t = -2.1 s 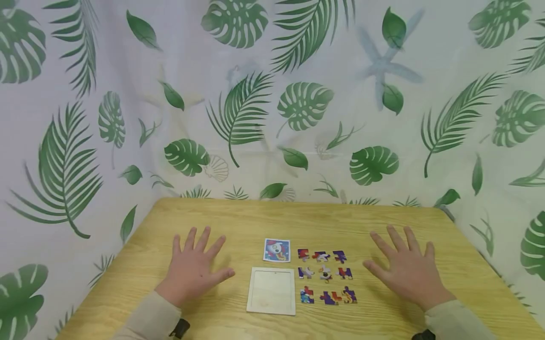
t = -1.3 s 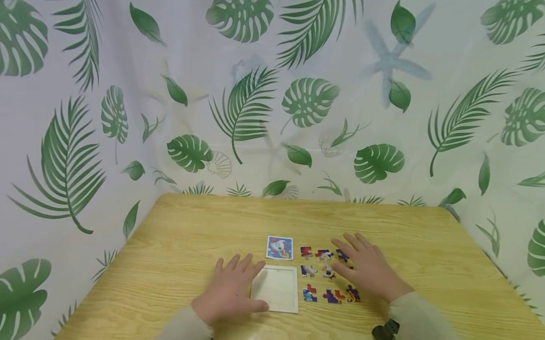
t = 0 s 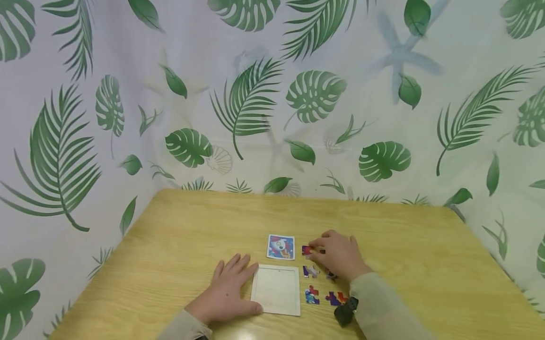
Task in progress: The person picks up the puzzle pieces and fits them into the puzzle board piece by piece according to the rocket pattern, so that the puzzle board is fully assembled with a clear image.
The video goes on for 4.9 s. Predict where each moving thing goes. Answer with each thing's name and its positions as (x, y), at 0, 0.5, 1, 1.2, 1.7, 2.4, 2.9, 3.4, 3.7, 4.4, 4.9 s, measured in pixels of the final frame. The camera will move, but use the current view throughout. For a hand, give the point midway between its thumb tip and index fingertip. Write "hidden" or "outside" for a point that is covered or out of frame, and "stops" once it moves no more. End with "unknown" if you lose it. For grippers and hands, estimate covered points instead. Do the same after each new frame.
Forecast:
red and purple corner puzzle piece: (307, 250) (307, 251) (305, 256) (294, 261) (264, 271) stops
right hand: (315, 244) (315, 245) (312, 250) (302, 255) (275, 262) (273, 265) (275, 265) (285, 257) (307, 249) (334, 244) (333, 246)

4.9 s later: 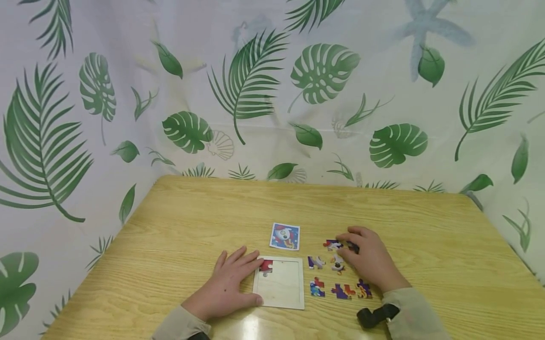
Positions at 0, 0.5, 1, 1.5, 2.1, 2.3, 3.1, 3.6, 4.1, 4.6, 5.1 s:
red, white and purple edge puzzle piece: (332, 245) (332, 245) (332, 245) (319, 246) (286, 263) (280, 264) stops
right hand: (340, 237) (341, 238) (340, 239) (326, 241) (297, 255) (292, 257) (291, 260) (293, 259) (294, 256) (331, 239) (357, 235)

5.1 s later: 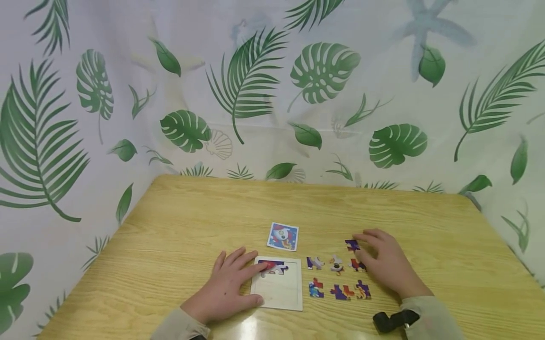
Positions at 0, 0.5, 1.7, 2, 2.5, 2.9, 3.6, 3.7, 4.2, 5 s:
purple corner puzzle piece: (353, 246) (352, 245) (354, 247) (352, 247) (324, 256) (297, 269) (291, 269) stops
right hand: (356, 236) (355, 237) (356, 240) (355, 240) (330, 249) (306, 260) (299, 260) (298, 262) (299, 261) (322, 253)

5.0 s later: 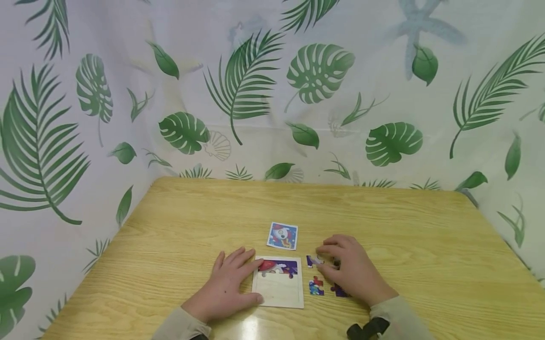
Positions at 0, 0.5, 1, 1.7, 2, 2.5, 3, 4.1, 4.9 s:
purple and white edge puzzle piece: (314, 262) (313, 261) (314, 261) (315, 260) (306, 262) (279, 272) (266, 278) stops
right hand: (321, 251) (321, 253) (321, 254) (322, 254) (313, 257) (290, 267) (278, 270) (279, 271) (287, 259)

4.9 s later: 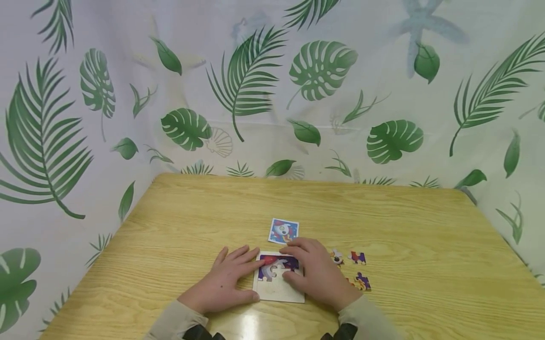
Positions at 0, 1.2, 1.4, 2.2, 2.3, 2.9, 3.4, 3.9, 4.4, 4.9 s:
white center puzzle piece with black spot: (337, 258) (337, 257) (335, 256) (336, 257) (336, 257) (325, 258) (303, 265) (280, 274) stops
right hand: (289, 255) (341, 247) (340, 248) (341, 251) (342, 251) (330, 253) (312, 258) (292, 265) stops

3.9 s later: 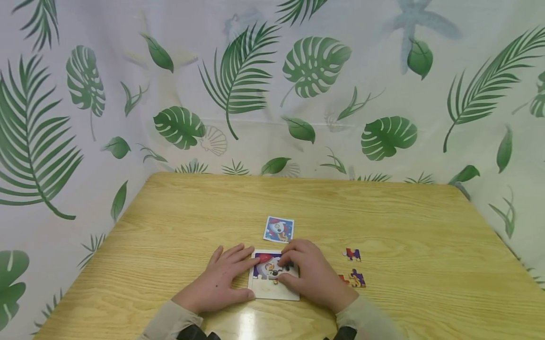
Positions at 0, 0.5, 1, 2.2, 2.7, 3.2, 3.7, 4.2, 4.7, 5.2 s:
left hand: (269, 265) (276, 273) (276, 276) (273, 270) unknown
right hand: (287, 263) (286, 264) (285, 264) (299, 253) (329, 244) (353, 245) (353, 247) (354, 248) (354, 247) (345, 246)

